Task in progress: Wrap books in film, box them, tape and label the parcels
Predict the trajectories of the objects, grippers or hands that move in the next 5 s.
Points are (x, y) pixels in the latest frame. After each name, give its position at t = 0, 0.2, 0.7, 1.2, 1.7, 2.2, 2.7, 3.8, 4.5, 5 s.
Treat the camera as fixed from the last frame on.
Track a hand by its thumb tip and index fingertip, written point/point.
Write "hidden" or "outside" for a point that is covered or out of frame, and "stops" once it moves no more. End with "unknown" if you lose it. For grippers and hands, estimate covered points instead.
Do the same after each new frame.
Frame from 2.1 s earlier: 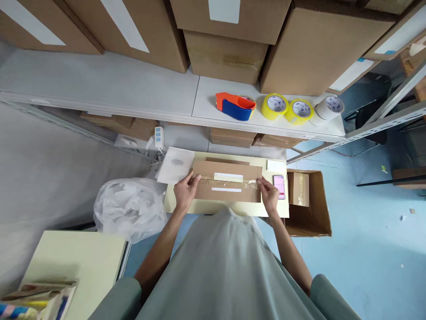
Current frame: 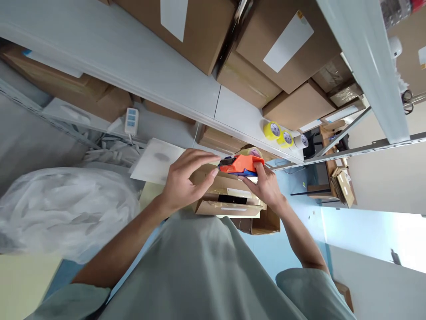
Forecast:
brown cardboard box with white labels: (230, 197) (230, 197) (230, 197) (230, 197) (230, 197) (196, 194) (202, 190) (230, 185) (244, 183) (241, 184)
orange and blue tape dispenser: (241, 165) (242, 169) (235, 182) (227, 214) (230, 217) (225, 212) (227, 215) (241, 190) (246, 187) (281, 191)
left hand: (217, 168)/(222, 160) (224, 180)/(225, 168) (220, 192)/(221, 178) (200, 195)/(199, 197) (196, 186)/(196, 189) (198, 188)/(195, 180) (210, 207)/(215, 189) (212, 188)/(212, 175) (218, 177)/(201, 170) (211, 177)/(202, 173)
right hand: (239, 176)/(246, 162) (240, 181)/(246, 166) (232, 194)/(236, 176) (226, 224)/(240, 210) (225, 223)/(242, 222) (223, 214)/(240, 217) (223, 218)/(238, 216) (239, 189)/(249, 193) (244, 187)/(248, 187) (279, 191)/(286, 195)

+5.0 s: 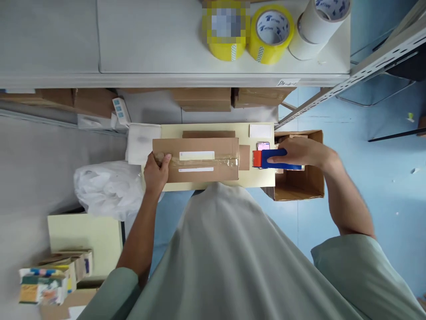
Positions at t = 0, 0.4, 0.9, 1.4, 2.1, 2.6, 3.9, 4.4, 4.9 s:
brown cardboard box with white labels: (198, 159) (199, 158) (198, 159) (196, 167) (196, 167) (195, 168) (195, 158) (202, 164) (191, 150)
orange and blue tape dispenser: (273, 159) (256, 160) (250, 159) (254, 140) (155, 43) (162, 44) stops
left hand: (167, 156)/(159, 152) (165, 155)/(160, 156) (161, 154)/(161, 158) (148, 132)/(145, 116) (125, 86)/(114, 61) (169, 169)/(154, 159) (158, 189)/(165, 180) (169, 155)/(168, 148) (142, 165)/(151, 151)
right hand: (268, 160)/(286, 164) (253, 161)/(262, 158) (248, 163)/(257, 164) (253, 148)/(263, 147) (164, 56)/(167, 36) (218, 164)/(242, 151) (231, 189)/(234, 182) (230, 159)/(238, 154) (239, 170)/(244, 154)

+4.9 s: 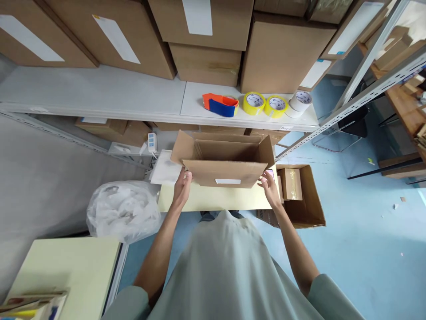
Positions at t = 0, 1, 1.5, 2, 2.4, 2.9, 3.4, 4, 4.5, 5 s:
brown cardboard box with white labels: (223, 164) (227, 170) (228, 170) (226, 168) (214, 160) (217, 161) (224, 163) (225, 162) (224, 168) (224, 168)
book wrapped in white film: (165, 168) (165, 168) (165, 168) (165, 168) (168, 166) (160, 163) (156, 123) (234, 161) (231, 167) (222, 161)
left hand: (188, 172)/(189, 167) (209, 184)/(205, 167) (212, 182)/(196, 158) (179, 170)/(176, 161) (165, 168)/(160, 164) (153, 163)/(154, 159) (137, 130)/(141, 123) (222, 157)/(228, 157) (222, 166)/(226, 162) unknown
right hand: (261, 177)/(260, 170) (253, 155)/(247, 143) (249, 150)/(248, 151) (245, 153)/(244, 149) (231, 176)/(233, 173) (234, 177)/(235, 176) (250, 172)/(250, 167) (259, 176)/(259, 168) (262, 175)/(262, 166) (255, 180)/(266, 158)

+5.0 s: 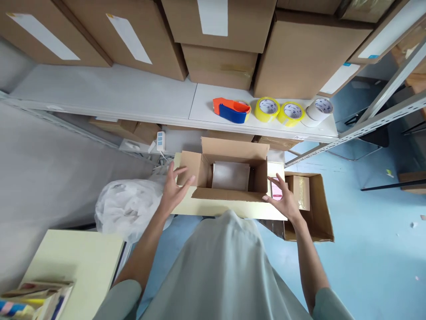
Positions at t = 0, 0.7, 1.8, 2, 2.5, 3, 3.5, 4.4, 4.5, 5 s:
brown cardboard box with white labels: (230, 173) (234, 166) (228, 181) (226, 185) stops
orange and blue tape dispenser: (232, 110) (232, 110) (232, 110) (232, 110) (232, 110) (232, 110) (228, 109) (180, 165) (178, 166) (180, 180)
right hand: (263, 194)/(276, 170) (258, 183)/(260, 173) (255, 182)/(258, 177) (252, 184)/(256, 180) (252, 185)/(256, 183) (248, 160)/(254, 155) (226, 115)/(237, 106) (178, 175)/(183, 153) (176, 176)/(181, 156) (171, 186)/(193, 178)

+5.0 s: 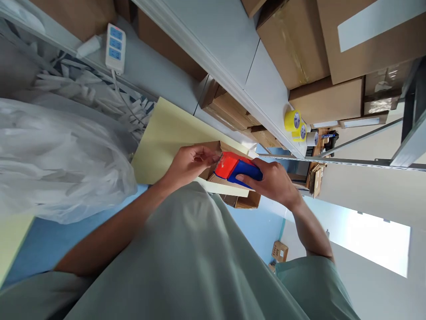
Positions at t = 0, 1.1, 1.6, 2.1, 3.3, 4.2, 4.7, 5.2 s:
brown cardboard box with white labels: (216, 160) (222, 167) (220, 169) (224, 171) (233, 172) stops
orange and blue tape dispenser: (238, 170) (246, 165) (242, 171) (241, 174) (245, 174) (270, 183) (281, 188) (261, 183)
left hand: (224, 156)/(214, 162) (210, 153)/(206, 160) (221, 174)/(213, 154) (218, 168)/(224, 161) (217, 161)/(215, 157) stops
right hand: (234, 176)/(247, 170) (240, 165)/(258, 172) (236, 171)/(254, 177) (238, 175)/(256, 179) (245, 176)/(247, 173) unknown

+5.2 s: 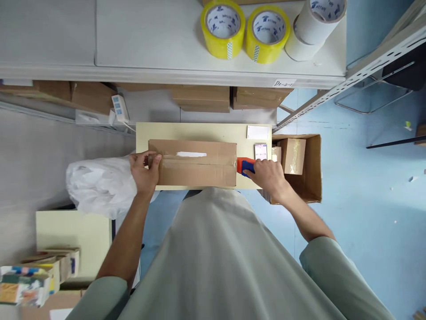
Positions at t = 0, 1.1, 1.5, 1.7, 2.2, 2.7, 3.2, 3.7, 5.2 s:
brown cardboard box with white labels: (193, 164) (175, 147) (180, 153) (172, 155) (174, 151) (174, 150) (176, 150) (176, 153) (184, 163)
orange and blue tape dispenser: (249, 166) (223, 163) (232, 186) (233, 198) (232, 190) (229, 186) (227, 183) (216, 192) (231, 175)
left hand: (159, 156)/(155, 156) (149, 168)/(145, 170) (161, 181)/(154, 175) (152, 183)/(135, 165) (208, 163)/(210, 150) (209, 163)/(209, 157) (215, 151)/(211, 140) (221, 142)/(217, 131) (219, 177)/(223, 169)
right hand: (245, 169)/(256, 171) (220, 165)/(225, 168) (227, 189)/(236, 186) (226, 201)/(237, 198) (227, 197)/(235, 191) unknown

